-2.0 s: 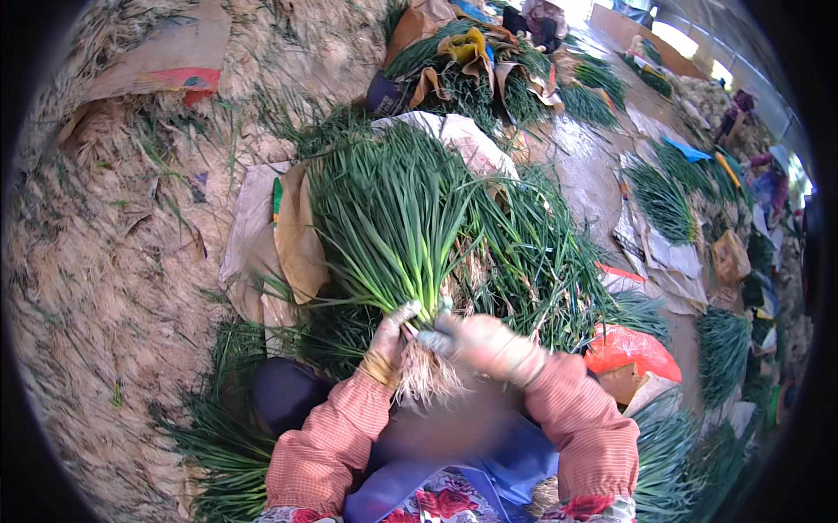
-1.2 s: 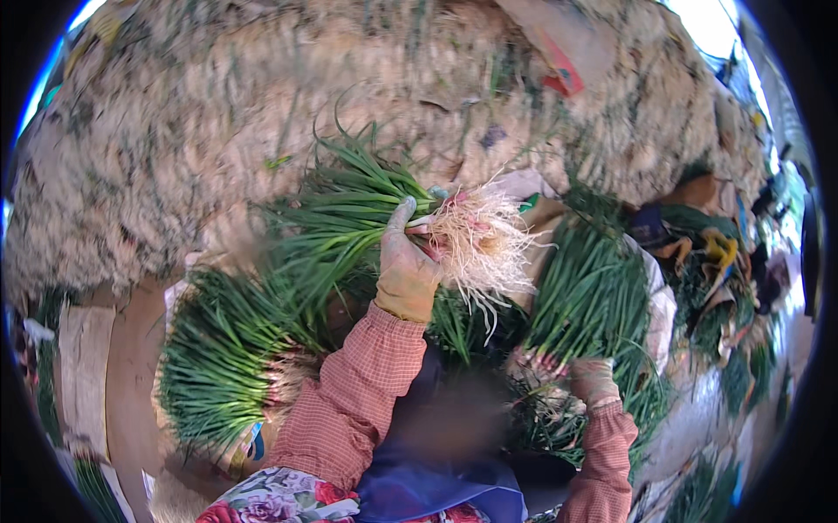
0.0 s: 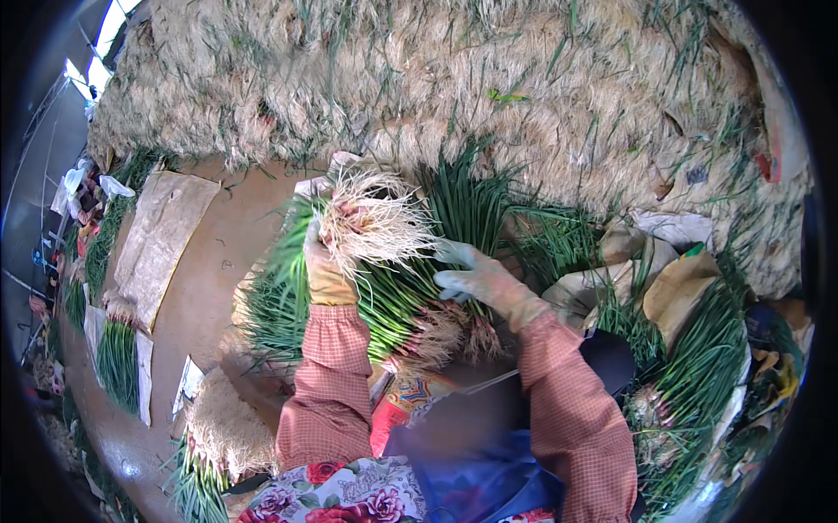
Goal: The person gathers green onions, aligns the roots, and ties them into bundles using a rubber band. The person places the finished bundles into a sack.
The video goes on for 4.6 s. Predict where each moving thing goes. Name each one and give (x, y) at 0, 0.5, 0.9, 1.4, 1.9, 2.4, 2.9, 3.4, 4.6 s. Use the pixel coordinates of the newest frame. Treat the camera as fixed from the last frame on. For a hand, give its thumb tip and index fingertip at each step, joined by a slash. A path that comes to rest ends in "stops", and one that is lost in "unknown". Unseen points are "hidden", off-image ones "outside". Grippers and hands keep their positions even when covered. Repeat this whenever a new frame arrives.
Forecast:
large bunch of green onions: (334, 233) (345, 253) (385, 300) (381, 304) (384, 281) (390, 275) (390, 275) (390, 275) hidden
left hand: (323, 211)/(339, 201) (357, 262)/(375, 252) (407, 321)/(407, 320) (392, 353)/(394, 343) (412, 285)/(417, 258) (409, 297)/(415, 275) (402, 295)/(409, 273) (482, 296)/(487, 278) (650, 384)/(647, 383)
right hand: (441, 275)/(442, 251) (427, 266)/(415, 273) (449, 322)/(453, 319) (445, 327)/(452, 315) (450, 302)/(447, 296) (442, 305)/(442, 307) (499, 252)/(497, 257) (627, 380)/(630, 369) (652, 394)/(652, 400)

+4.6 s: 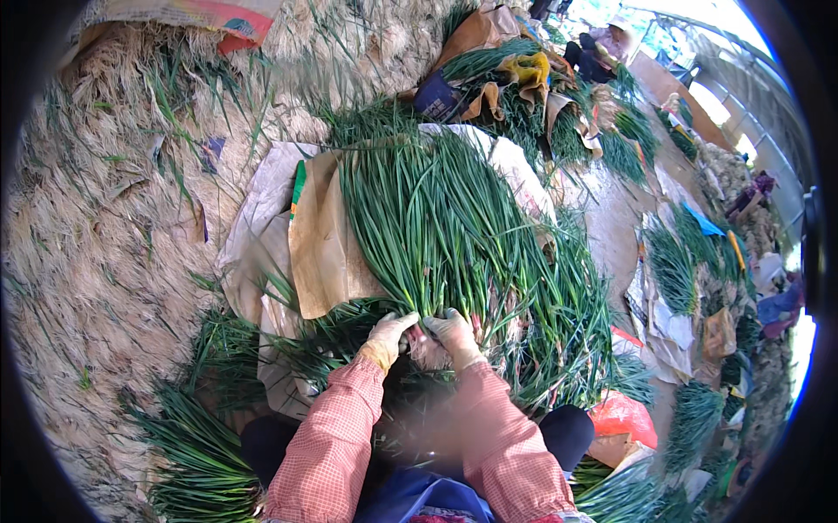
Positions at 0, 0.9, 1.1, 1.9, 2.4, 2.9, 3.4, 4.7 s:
bunch of green onions with pink bulbs: (412, 281) (396, 341) (390, 348) (382, 351) (374, 341) (385, 361) (373, 366) (397, 374)
left hand: (417, 316)/(414, 317) (408, 389)/(415, 374) (405, 393)/(403, 383) (400, 399)/(367, 361) (405, 370)/(399, 362) (410, 415)/(401, 402) (402, 397)/(402, 381) (417, 403)/(407, 395)
right hand: (429, 318)/(440, 311) (410, 351)/(406, 352) (397, 354)/(397, 352) (398, 373)/(399, 361) (429, 360)/(439, 356) (389, 378)/(396, 370) (505, 341)/(496, 338) (442, 371)/(441, 368)

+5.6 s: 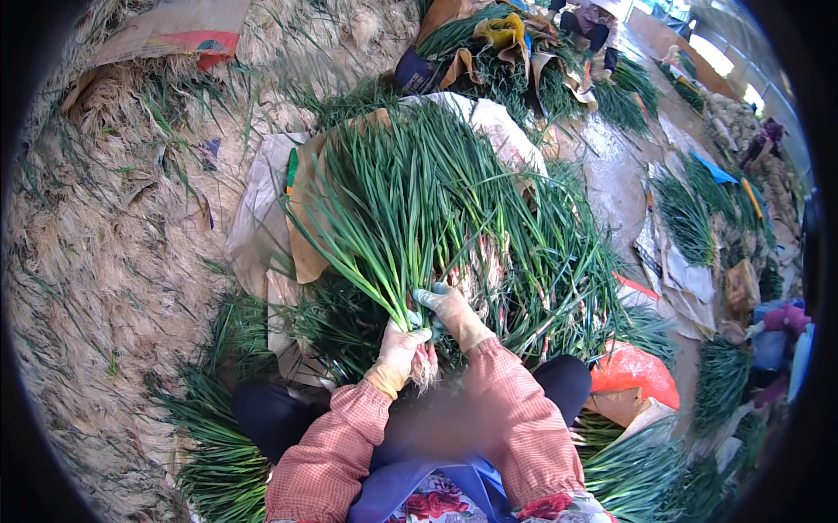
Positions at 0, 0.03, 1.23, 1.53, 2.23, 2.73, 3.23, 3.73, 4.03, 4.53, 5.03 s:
bunch of green onions with pink bulbs: (390, 294) (388, 295) (360, 325) (359, 327) (360, 323) (332, 311) (324, 288) (313, 283) (340, 303) (332, 313) (346, 317)
left hand: (425, 327)/(416, 312) (426, 331)/(415, 314) (383, 350)/(389, 342) (385, 350)/(386, 341) (402, 349)/(399, 340) (364, 335)/(356, 308) (368, 311)/(366, 304) (362, 309)/(362, 303) (380, 327)/(378, 321) (368, 340)/(369, 328) (393, 349)/(385, 337)
right hand: (422, 292)/(424, 292) (415, 293)/(416, 294) (399, 302)/(393, 306) (408, 312)/(399, 311) (379, 326)/(393, 310) (413, 261)/(409, 264) (508, 305)/(520, 282) (385, 272)/(394, 270) (372, 296)/(372, 302) (373, 313)/(364, 310) (374, 313)/(388, 297)

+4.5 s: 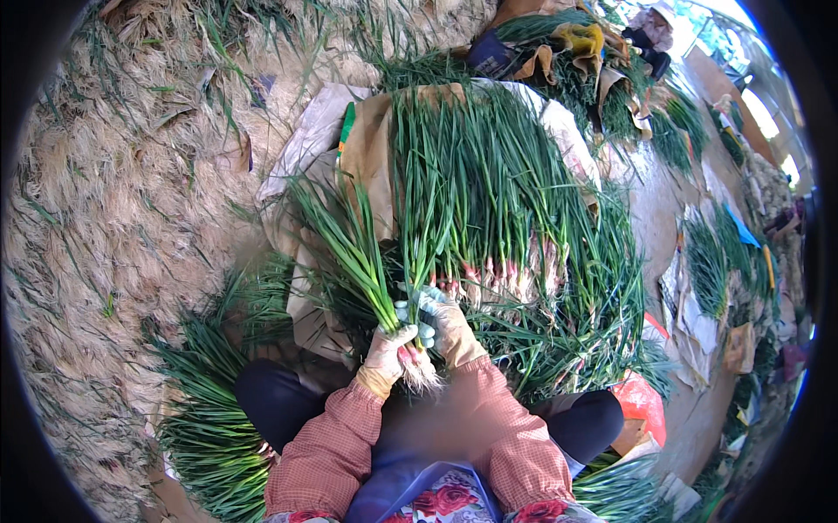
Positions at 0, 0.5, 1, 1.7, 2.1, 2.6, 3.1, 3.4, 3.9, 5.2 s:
bunch of green onions with pink bulbs: (377, 290) (387, 296) (379, 295) (383, 292) (365, 302) (374, 307) (363, 322) (356, 332) (351, 362) (365, 296)
left hand: (412, 326)/(414, 313) (431, 338)/(424, 323) (419, 329)/(418, 311) (420, 325)/(416, 319) (399, 341)/(402, 324) (406, 342)/(409, 329) (399, 370)/(401, 362) (387, 381)/(387, 387) (372, 410)/(378, 406) (410, 335)/(403, 328)
right hand: (422, 298)/(411, 292) (423, 298)/(434, 282) (498, 262)/(484, 255) (418, 289)/(423, 286) (468, 265)/(449, 266) (462, 264)/(448, 260) (382, 282)/(381, 264) (366, 302)/(368, 296) (389, 282)/(389, 280) (424, 292)/(417, 293)

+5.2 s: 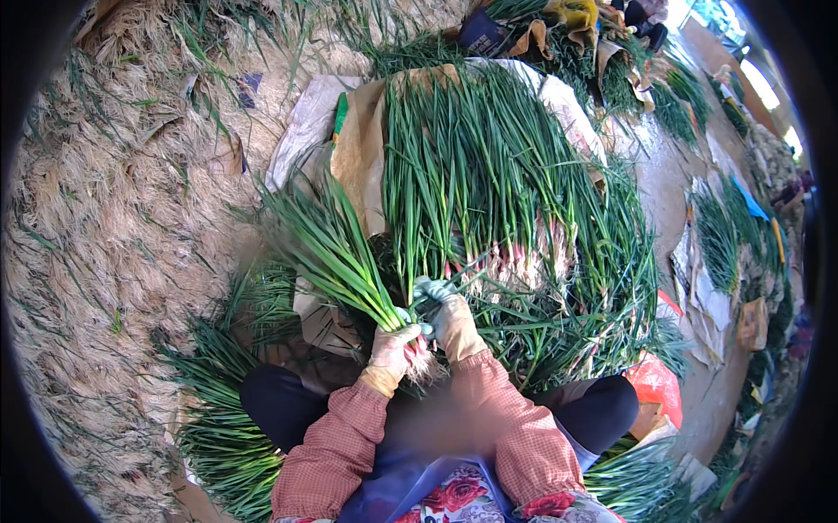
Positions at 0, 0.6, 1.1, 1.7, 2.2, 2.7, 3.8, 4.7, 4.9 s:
bunch of green onions with pink bulbs: (369, 290) (360, 301) (344, 292) (360, 303) (367, 312) (284, 335) (276, 445) (269, 444) (269, 453)
left hand: (418, 327)/(410, 321) (399, 326)/(404, 322) (393, 315)/(391, 305) (394, 329)/(401, 320) (413, 338)/(415, 336) (328, 354)/(321, 304) (310, 436)/(306, 428) (290, 445)/(285, 432) (290, 454)/(281, 440)
right hand: (430, 282)/(423, 283) (411, 286)/(402, 288) (397, 277)/(411, 277) (396, 286)/(390, 295) (395, 283)/(403, 275) (436, 276)/(445, 259) (342, 423)/(343, 415) (343, 432)/(342, 429) (344, 377)/(338, 359)

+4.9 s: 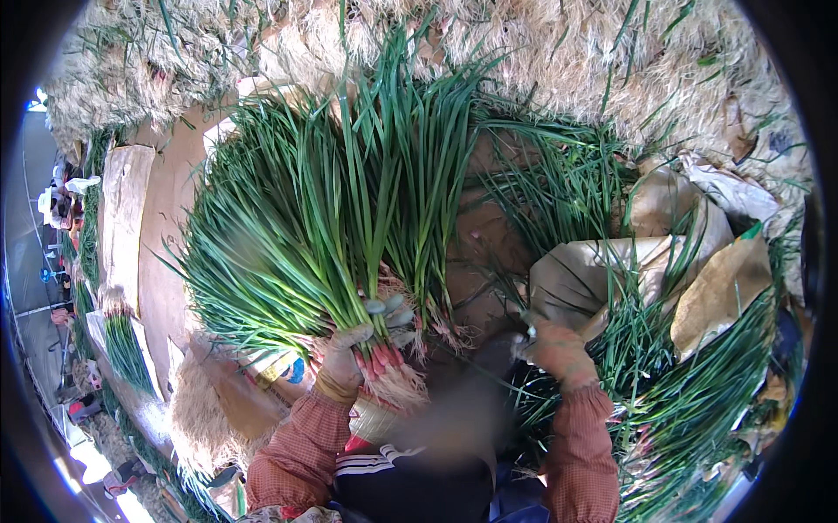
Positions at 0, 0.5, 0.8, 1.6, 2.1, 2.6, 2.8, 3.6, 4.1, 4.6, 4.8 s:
bunch of green onions with pink bulbs: (343, 290) (339, 293) (341, 289) (377, 286) (353, 288) (383, 273) (387, 274) (317, 297) (349, 287) (357, 287) (359, 285)
small loose bunch of green onions: (422, 255) (422, 255) (422, 255) (422, 255) (422, 255) (417, 252) (416, 250) (411, 246) (449, 245) (446, 249) (446, 251)
left hand: (368, 331)/(377, 298) (356, 333)/(371, 293) (357, 333)/(373, 290) (406, 325)/(416, 304) (379, 332)/(385, 303) (411, 317)/(425, 308) (417, 319)/(435, 309) (331, 354)/(352, 298) (363, 329)/(377, 296) (370, 327)/(383, 294) (376, 327)/(387, 291)
right hand: (507, 346)/(519, 319) (435, 333)/(435, 333) (425, 315)/(444, 306) (427, 375)/(435, 351) (449, 295)/(459, 291) (449, 322)/(443, 315) (447, 324)/(437, 319) (451, 318)/(457, 307) (502, 299)/(499, 285) (484, 317)/(493, 306) (482, 322)/(492, 314)

